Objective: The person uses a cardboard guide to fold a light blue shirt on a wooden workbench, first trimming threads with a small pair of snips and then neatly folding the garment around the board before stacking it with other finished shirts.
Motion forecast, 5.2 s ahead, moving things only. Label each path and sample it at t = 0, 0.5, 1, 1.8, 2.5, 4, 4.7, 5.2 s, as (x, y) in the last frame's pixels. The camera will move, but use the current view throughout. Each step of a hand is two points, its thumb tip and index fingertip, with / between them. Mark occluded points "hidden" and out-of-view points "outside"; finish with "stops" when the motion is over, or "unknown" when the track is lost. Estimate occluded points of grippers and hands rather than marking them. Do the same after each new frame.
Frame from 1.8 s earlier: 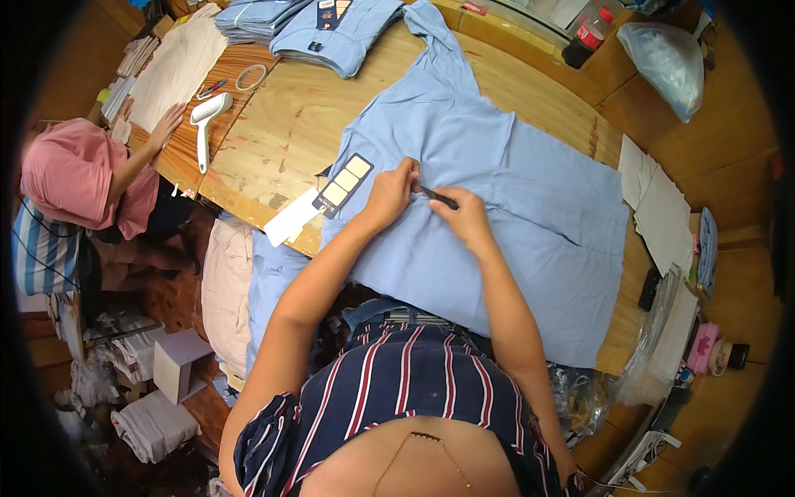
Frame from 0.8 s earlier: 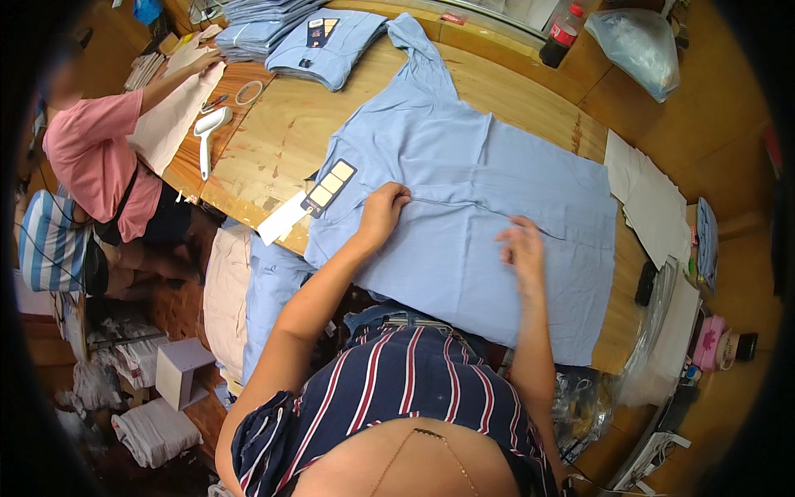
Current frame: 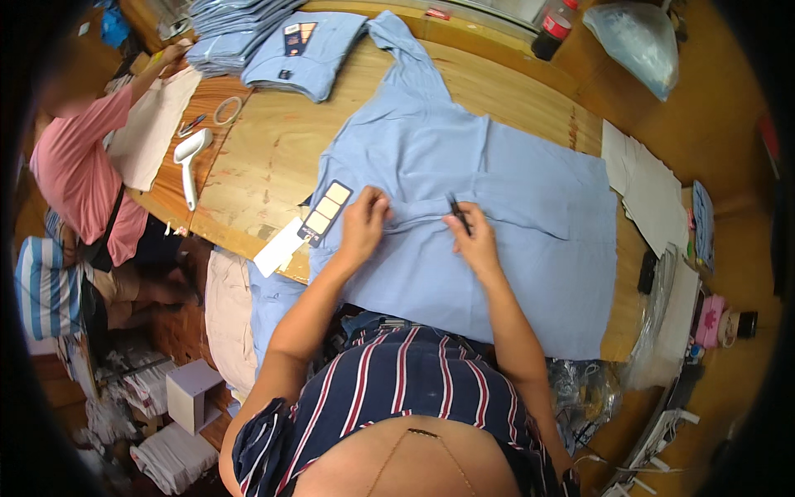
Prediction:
light blue shirt: (462, 224) (467, 219) (456, 230) (460, 216) (483, 192) (458, 213) stops
small black thread snips: (460, 215) (574, 282) (630, 320) stops
left hand: (381, 197)/(381, 204) (315, 261)/(308, 242) (298, 237)/(287, 231) (302, 175)/(296, 158) (242, 78)/(263, 46) (318, 238)/(310, 225) (332, 181)/(329, 157) unknown
right hand: (448, 218)/(454, 210) (638, 290)/(649, 291) (582, 270)/(595, 256) (590, 240)/(604, 235) (712, 244)/(715, 226) (587, 322)/(597, 304) (578, 203)/(578, 203) (512, 188)/(529, 161)

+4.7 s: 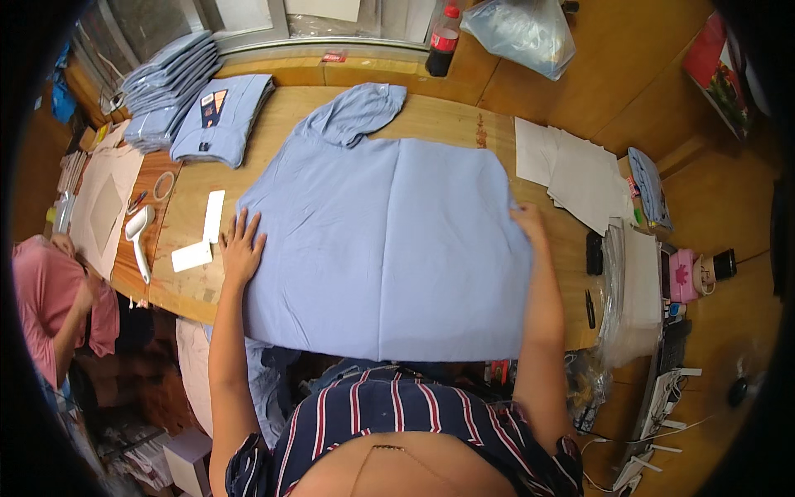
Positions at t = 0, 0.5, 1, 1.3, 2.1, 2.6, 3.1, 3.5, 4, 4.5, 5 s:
rectangular cardboard sheet: (586, 181) (586, 181) (586, 181) (586, 181) (577, 179) (578, 178) (589, 179) (607, 149) (313, 223) (307, 245) (298, 242)
right hand: (507, 210)/(509, 209) (431, 212)/(443, 182) (517, 188)/(529, 172) (501, 185)/(514, 174) (544, 204)/(554, 189) (545, 192)/(549, 174) (570, 191)/(573, 190) (635, 191)/(641, 186) (384, 195)/(393, 185) (376, 206)/(379, 195) (367, 202)/(369, 190)

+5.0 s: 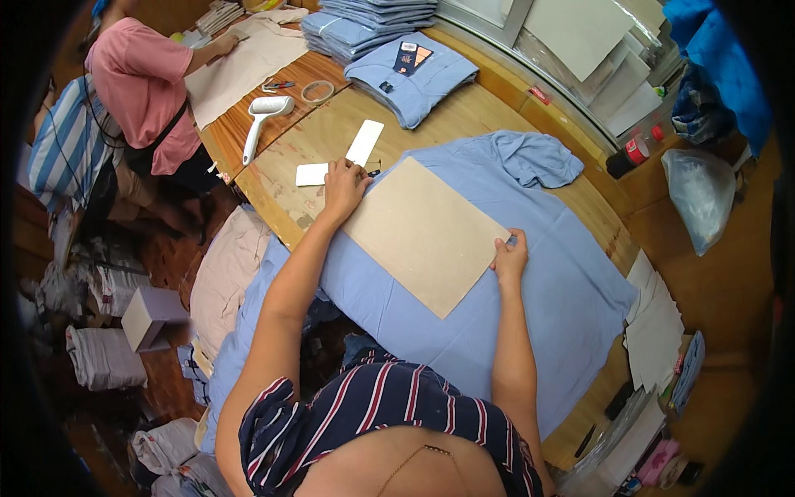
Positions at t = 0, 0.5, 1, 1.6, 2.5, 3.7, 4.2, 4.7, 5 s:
light blue shirt: (478, 280) (478, 280) (478, 280) (478, 280) (478, 280) (478, 280) (484, 286) (471, 302) (463, 303)
rectangular cardboard sheet: (426, 235) (432, 234) (425, 233) (421, 235) (426, 240) (418, 237) (409, 261) stops
left hand: (370, 180)/(364, 176) (380, 214)/(380, 201) (388, 249)/(378, 226) (365, 243)/(358, 223) (369, 246)/(360, 229) (408, 229)/(399, 202) (483, 146)/(479, 131) (400, 188)/(407, 185) (357, 255)/(377, 235)
right hand: (498, 240)/(506, 231) (499, 240)/(507, 232) (496, 241)/(505, 233) (493, 243)/(501, 236) (498, 249)/(507, 239) (525, 249)/(535, 235) (621, 302)/(622, 296) (608, 403)/(614, 400) (562, 429)/(569, 424)

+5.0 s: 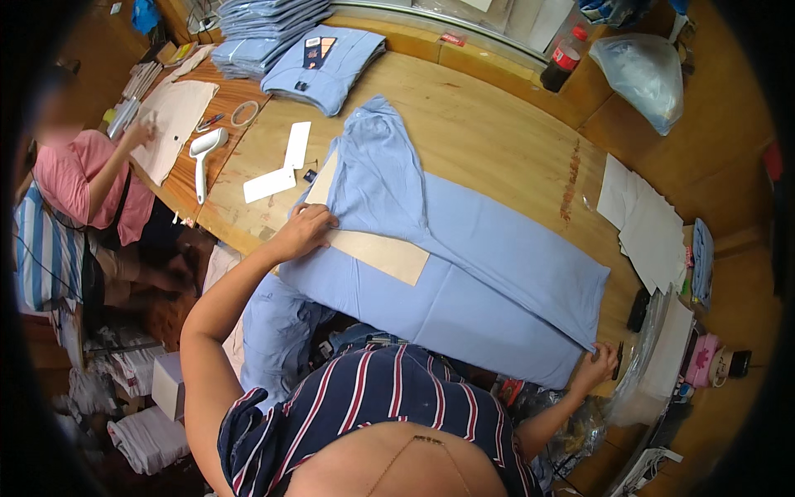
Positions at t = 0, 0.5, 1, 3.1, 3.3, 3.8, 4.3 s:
light blue shirt: (447, 261) (434, 251) (435, 245) (450, 291) (462, 296) (467, 259) (476, 264)
left hand: (324, 248)/(335, 224) (333, 246)/(337, 222) (340, 245)/(331, 201) (307, 365)/(319, 330) (264, 287)/(272, 240) (338, 158)/(331, 129) (514, 303)/(532, 284)
right hand: (590, 355)/(595, 347) (426, 133)/(422, 127) (436, 92)/(429, 83) (566, 410)/(569, 404) (610, 388)/(614, 377) (605, 299)/(609, 298) (603, 282)/(608, 277)

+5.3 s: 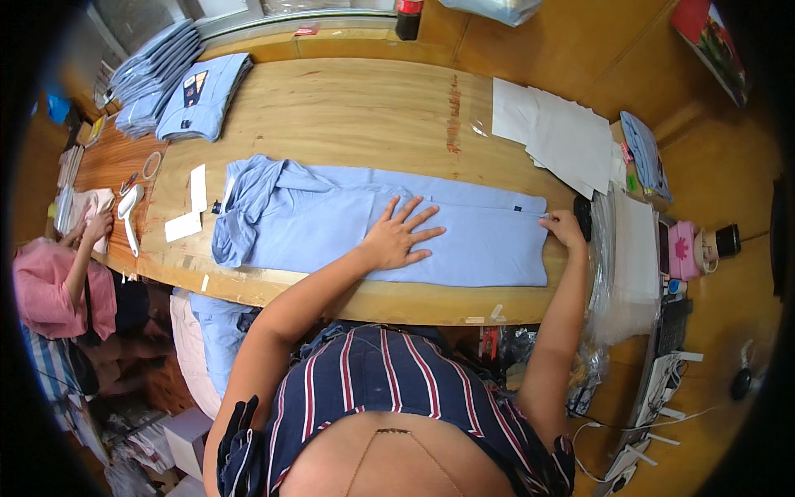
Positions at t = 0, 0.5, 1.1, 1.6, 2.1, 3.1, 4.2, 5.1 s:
light blue shirt: (383, 226) (337, 229) (326, 215) (340, 212) (347, 218) (359, 228) (317, 225) (335, 241)
left hand: (429, 253)/(443, 229) (279, 262)/(272, 242) (244, 234)/(236, 224) (241, 226)/(234, 208) (237, 224)/(233, 202) (393, 254)/(401, 214) (429, 287)/(431, 246) (279, 261)/(282, 252)
right hand: (541, 224)/(546, 224) (332, 216)/(321, 212) (344, 91)/(343, 79) (342, 85)/(353, 79) (455, 230)/(457, 226) (499, 273)/(516, 274) (395, 214)/(384, 191) (325, 156)/(325, 153)

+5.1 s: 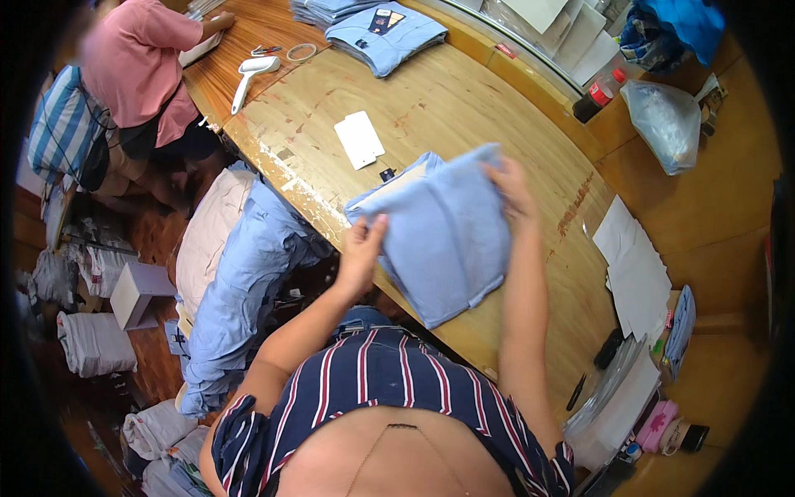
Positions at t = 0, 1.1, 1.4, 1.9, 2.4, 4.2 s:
light blue shirt: (437, 236) (434, 223) (467, 123) (421, 204) (419, 205) (389, 32)
left hand: (385, 218)/(389, 212) (393, 158)/(380, 155) (399, 105)/(397, 87) (364, 257)/(375, 233) (365, 281)/(373, 264) (386, 26)/(381, 7)
right hand: (479, 165)/(477, 162) (483, 158)/(493, 157) (542, 156)/(543, 142) (473, 260)/(462, 245) (479, 228)/(465, 218) (401, 81)/(426, 72)

